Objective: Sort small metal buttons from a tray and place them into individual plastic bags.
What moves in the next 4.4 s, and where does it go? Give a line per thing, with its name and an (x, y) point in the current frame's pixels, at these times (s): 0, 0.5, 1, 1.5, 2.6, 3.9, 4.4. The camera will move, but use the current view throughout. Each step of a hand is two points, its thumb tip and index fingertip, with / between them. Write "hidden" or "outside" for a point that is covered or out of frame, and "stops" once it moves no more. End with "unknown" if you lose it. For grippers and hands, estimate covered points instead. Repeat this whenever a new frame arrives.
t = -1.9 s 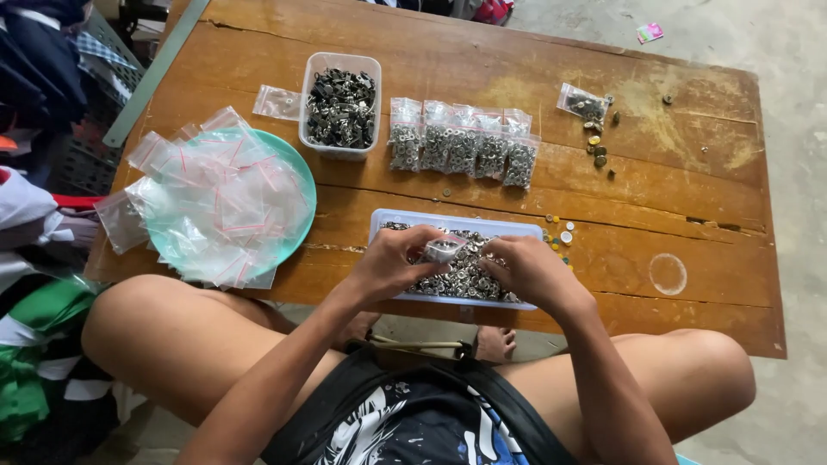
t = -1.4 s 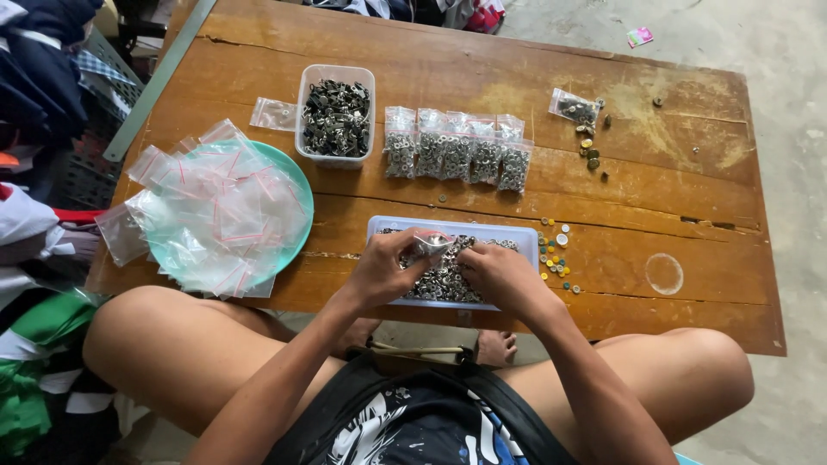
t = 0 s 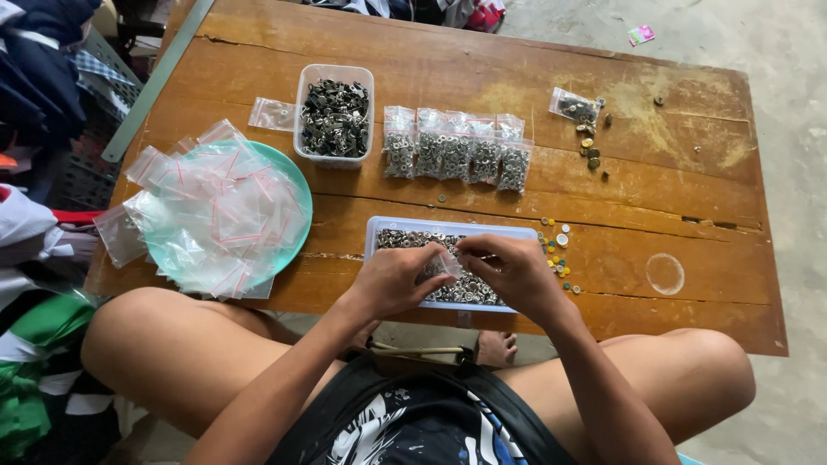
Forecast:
small clear zip bag of silver buttons: (441, 265) (440, 265) (441, 256) (439, 255) (432, 250) (438, 261) (428, 252)
left hand: (448, 279)/(447, 260) (448, 281)/(451, 260) (447, 275)/(450, 251) (448, 275)/(449, 249) (448, 263)/(446, 249) (454, 278)/(447, 262) (447, 265)/(444, 242)
right hand: (470, 260)/(459, 245) (471, 262)/(456, 251) (474, 259)/(463, 236) (468, 273)/(461, 271) (466, 268)/(458, 262) (459, 250)/(445, 246) (467, 278)/(458, 263)

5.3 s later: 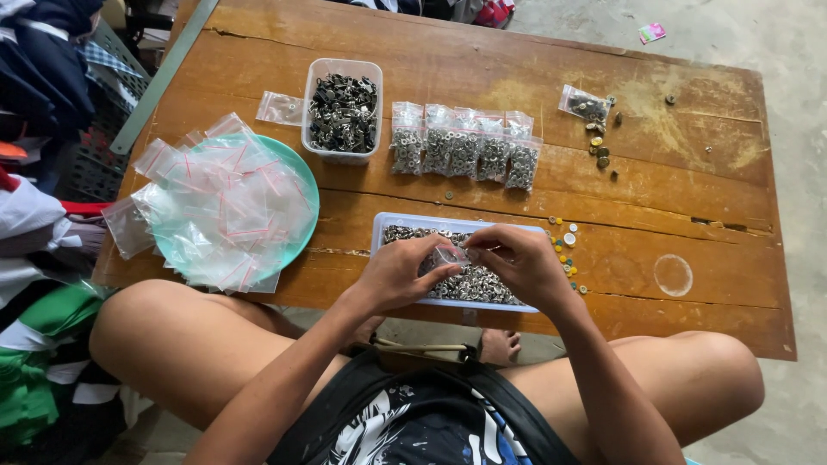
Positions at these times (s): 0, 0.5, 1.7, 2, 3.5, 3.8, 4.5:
right hand: (475, 255)/(467, 242) (468, 252)/(457, 242) (452, 278)/(449, 266) (464, 262)/(462, 260) (485, 252)/(465, 241) (473, 249)/(462, 239) (476, 245)/(468, 233)

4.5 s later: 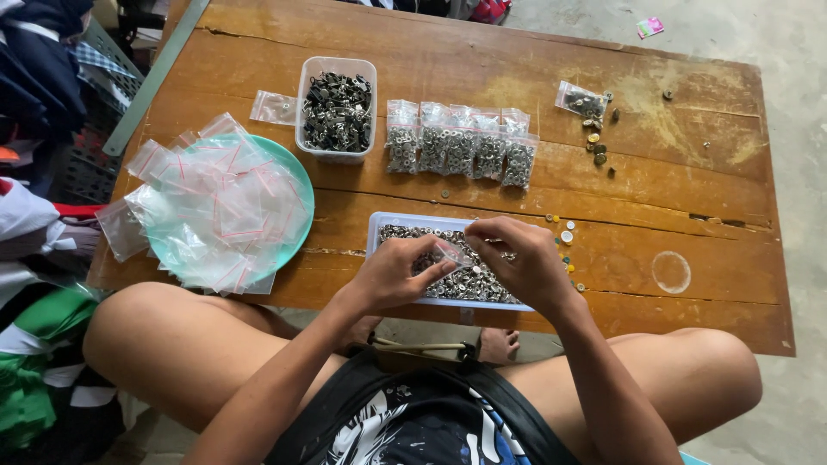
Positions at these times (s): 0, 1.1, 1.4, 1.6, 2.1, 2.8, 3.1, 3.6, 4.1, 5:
small clear zip bag of silver buttons: (446, 256) (439, 248) (438, 246) (438, 247) (440, 257) (428, 243) (424, 241) (430, 245) (431, 241) (430, 249)
left hand: (452, 268)/(453, 256) (450, 265)/(445, 248) (451, 263)/(442, 253) (450, 263)/(446, 250) (452, 276)/(454, 253) (447, 255)/(441, 238) (452, 259)/(440, 239) (454, 269)/(439, 239) (451, 261)/(440, 225) (449, 259)/(448, 241)
right hand: (474, 242)/(465, 230) (467, 268)/(465, 263) (465, 270)/(466, 262) (469, 258)/(469, 247) (464, 253)/(453, 240) (462, 270)/(454, 240) (460, 271)/(453, 262) (474, 259)/(471, 251) (466, 274)/(462, 262) (472, 257)/(457, 247)

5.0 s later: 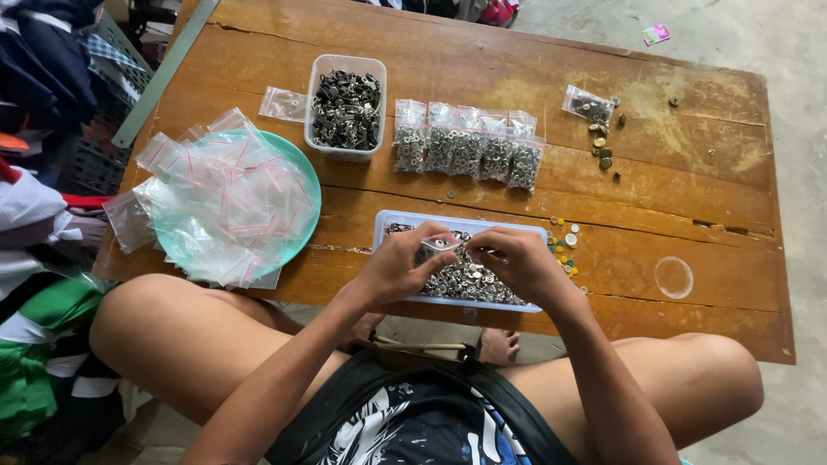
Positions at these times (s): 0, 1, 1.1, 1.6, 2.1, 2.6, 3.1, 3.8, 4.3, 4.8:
small clear zip bag of silver buttons: (437, 248) (441, 254) (441, 258) (442, 263) (442, 257) (432, 245) (431, 247) (438, 252) (444, 265) (445, 263)
left hand: (455, 258)/(455, 240) (455, 273)/(445, 256) (459, 276)/(445, 258) (459, 276)/(453, 262) (458, 280)/(460, 254) (454, 256)/(452, 247) (454, 260)/(447, 250) (456, 262)/(453, 256) (455, 282)/(453, 265) (452, 283)/(456, 261)
right hand: (477, 258)/(463, 247) (465, 250)/(443, 246) (463, 251)/(443, 247) (457, 251)/(447, 245) (486, 242)/(482, 227) (471, 275)/(466, 265) (482, 266)/(475, 265) (479, 261)/(468, 246) (463, 262)/(449, 255) (466, 260)/(449, 250)

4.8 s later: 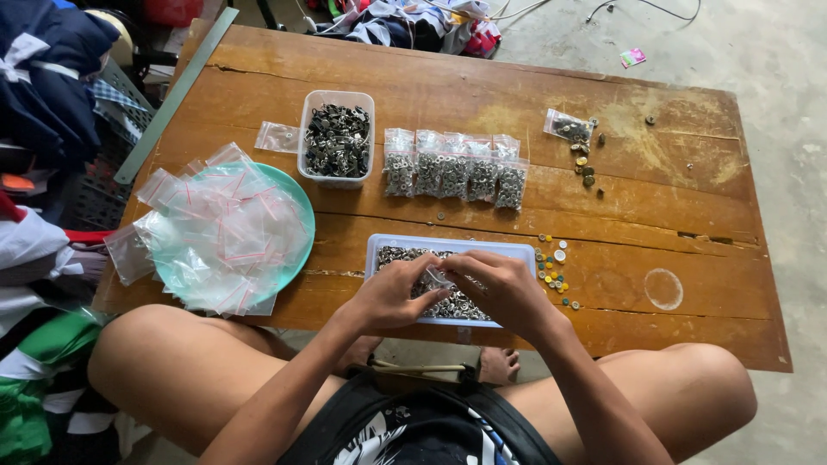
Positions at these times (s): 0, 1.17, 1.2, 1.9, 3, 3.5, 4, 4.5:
small clear zip bag of silver buttons: (434, 279) (436, 277) (436, 276) (431, 275) (434, 281) (438, 277) (518, 213) (507, 203)
right hand: (453, 275)/(436, 266) (458, 282)/(445, 273) (459, 281)/(444, 271) (455, 284)/(439, 271) (453, 275)/(445, 270) (458, 269)/(452, 267) (539, 207)/(541, 200) (516, 191)/(510, 185)

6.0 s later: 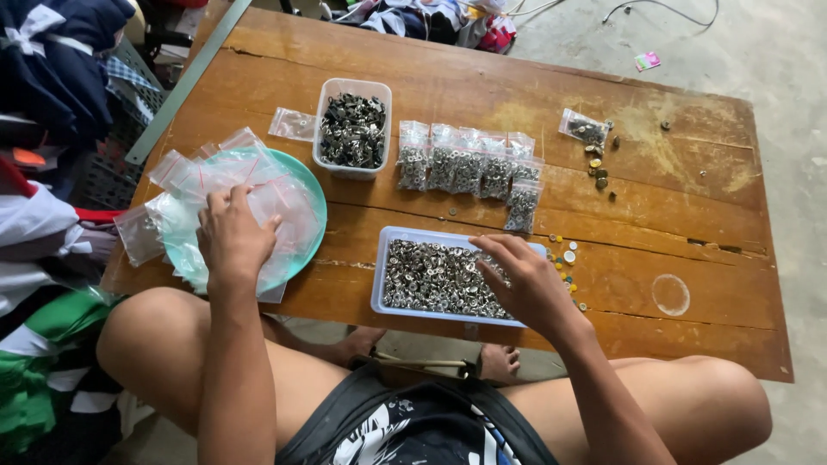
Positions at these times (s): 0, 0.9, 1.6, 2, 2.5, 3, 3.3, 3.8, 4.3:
empty clear zip bag: hidden (252, 203) (442, 259) (461, 247) (453, 256) (461, 267) stops
left hand: (278, 218)/(251, 194) (259, 210)/(253, 208) (425, 250)/(416, 239) (439, 253)/(441, 245) (437, 253)/(437, 236) (468, 285)/(471, 275) (461, 281)/(464, 277) stops
right hand: (481, 266)/(469, 243) (480, 276)/(466, 259) (448, 284)/(439, 260) (487, 256)/(477, 269) (481, 259)/(478, 260) (464, 283)/(465, 280) (461, 289)/(463, 286) (466, 275)/(465, 272) (461, 280)/(459, 268)

